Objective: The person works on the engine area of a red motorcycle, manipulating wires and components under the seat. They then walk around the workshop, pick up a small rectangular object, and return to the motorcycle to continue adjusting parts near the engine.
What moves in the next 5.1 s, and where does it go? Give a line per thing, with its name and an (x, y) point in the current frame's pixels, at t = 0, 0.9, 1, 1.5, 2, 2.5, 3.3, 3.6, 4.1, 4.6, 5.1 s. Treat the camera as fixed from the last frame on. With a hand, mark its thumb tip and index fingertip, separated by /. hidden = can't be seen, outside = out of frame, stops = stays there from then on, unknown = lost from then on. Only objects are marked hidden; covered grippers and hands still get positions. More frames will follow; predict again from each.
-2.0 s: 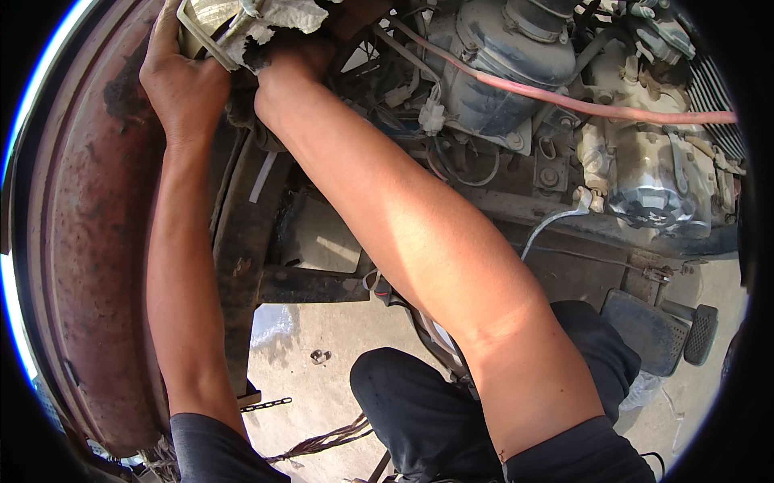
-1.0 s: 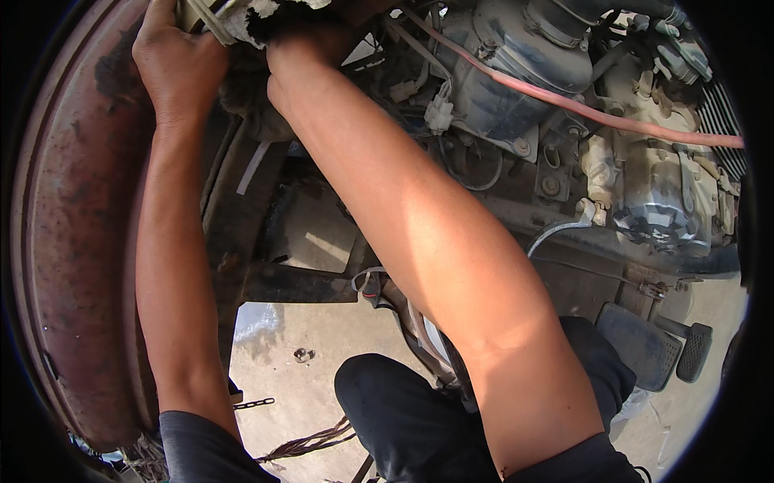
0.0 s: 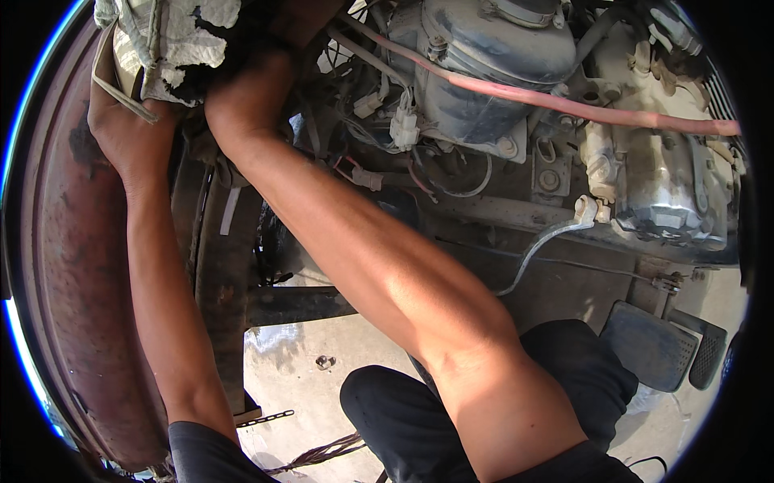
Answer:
right hand: (222, 72)/(239, 55) (227, 60)/(235, 39) (224, 65)/(231, 41) (224, 65)/(234, 51) (225, 66)/(232, 48) (222, 70)/(238, 54) (224, 62)/(220, 54) (222, 63)/(219, 46) (222, 75)/(220, 60) (221, 67)/(218, 49) (223, 64)/(217, 53)

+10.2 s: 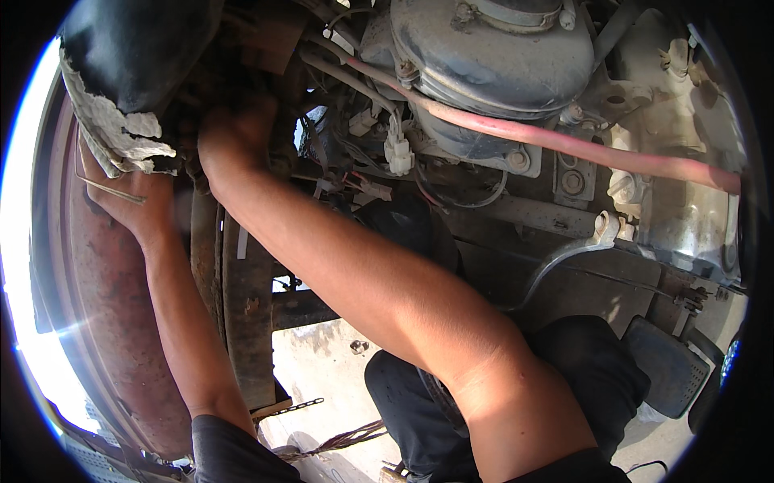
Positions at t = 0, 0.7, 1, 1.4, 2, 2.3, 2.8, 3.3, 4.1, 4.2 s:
left hand: (142, 126)/(105, 114) (136, 130)/(105, 115) (138, 129)/(103, 110) (138, 135)/(102, 119) (140, 132)/(102, 118) (140, 131)/(104, 116) (141, 128)/(103, 113) (141, 129)/(100, 114) (144, 112)/(96, 101) (146, 115)/(95, 101)
right hand: (215, 106)/(209, 89) (219, 101)/(216, 94) (215, 103)/(210, 90) (206, 102)/(201, 88) (208, 113)/(204, 94) (218, 101)/(210, 94) (224, 104)/(215, 96) (221, 105)/(214, 101) (220, 89)/(226, 73) (228, 88)/(234, 79)

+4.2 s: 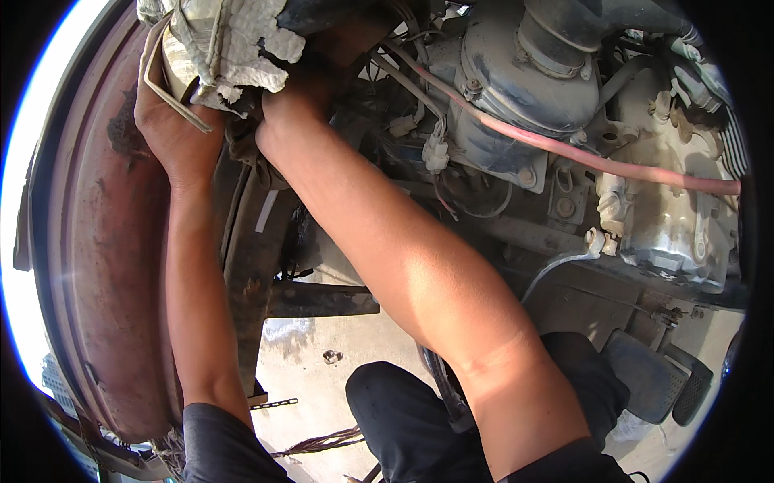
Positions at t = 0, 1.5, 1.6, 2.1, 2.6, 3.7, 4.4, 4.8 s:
small metal bolt: hidden hidden hidden (445, 375) outside hidden hidden hidden
left hand: (213, 56)/(166, 23) (420, 339)/(391, 310) (426, 351)/(400, 320) (405, 482)/(392, 462) outside outside unknown
right hand: (280, 64)/(283, 59) (356, 72)/(333, 71) (350, 76)/(331, 76) (448, 326)/(450, 362) outside unknown

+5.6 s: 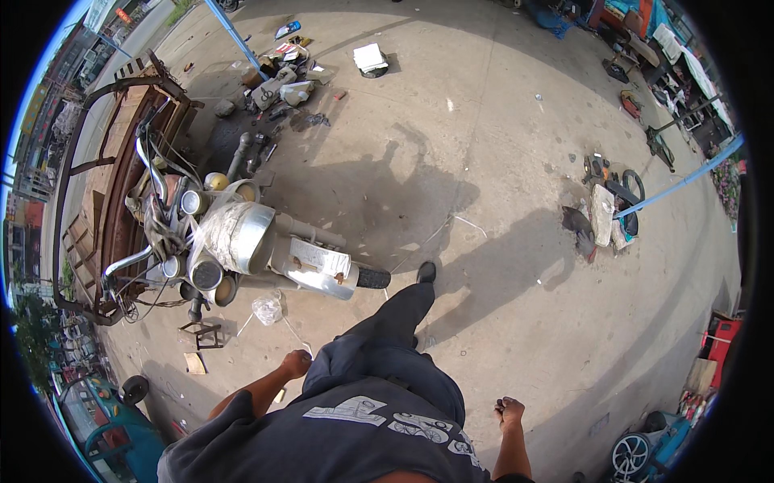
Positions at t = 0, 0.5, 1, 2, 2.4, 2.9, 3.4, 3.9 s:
small metal bolt: (498, 407) (530, 266) (528, 130) (479, 100) hidden hidden hidden hidden
left hand: (312, 362)/(310, 360) (362, 264)/(358, 263) (389, 283)/(390, 285) (305, 162)/(307, 165) (338, 173)/(340, 175) (326, 154)/(329, 156) (319, 163)/(317, 165) (325, 175)/(321, 175)
right hand: (503, 402)/(503, 403) (545, 303)/(545, 304) (523, 125)/(522, 126) (475, 98)/(477, 101) (450, 60)/(451, 62) (436, 54)/(438, 55) stops

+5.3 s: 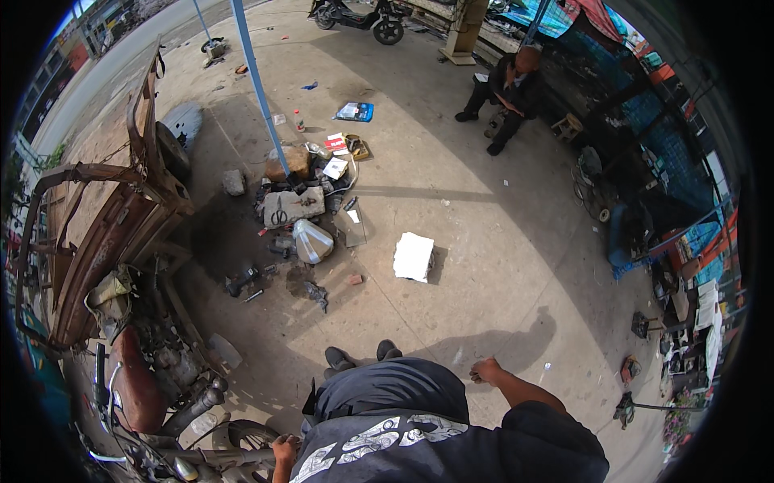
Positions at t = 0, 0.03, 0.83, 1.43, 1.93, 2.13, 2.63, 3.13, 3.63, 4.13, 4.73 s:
left hand: (293, 436)/(295, 436) (293, 436)/(295, 436) (299, 442)/(296, 440) (322, 448)/(321, 447) (336, 460)/(339, 460) (334, 462)/(337, 462) (255, 392)/(256, 391) (207, 352)/(203, 351) (232, 356)/(232, 360) (247, 299)/(246, 298) (245, 293)/(241, 291)
right hand: (472, 368)/(471, 370) (472, 368)/(471, 370) (471, 366)/(471, 368) (478, 360)/(478, 364) (479, 341)/(479, 344) (474, 331)/(476, 334) (396, 276)/(400, 285) (219, 349)/(219, 345) (277, 267)/(280, 266) (281, 267)/(283, 265) (284, 273)/(283, 268)

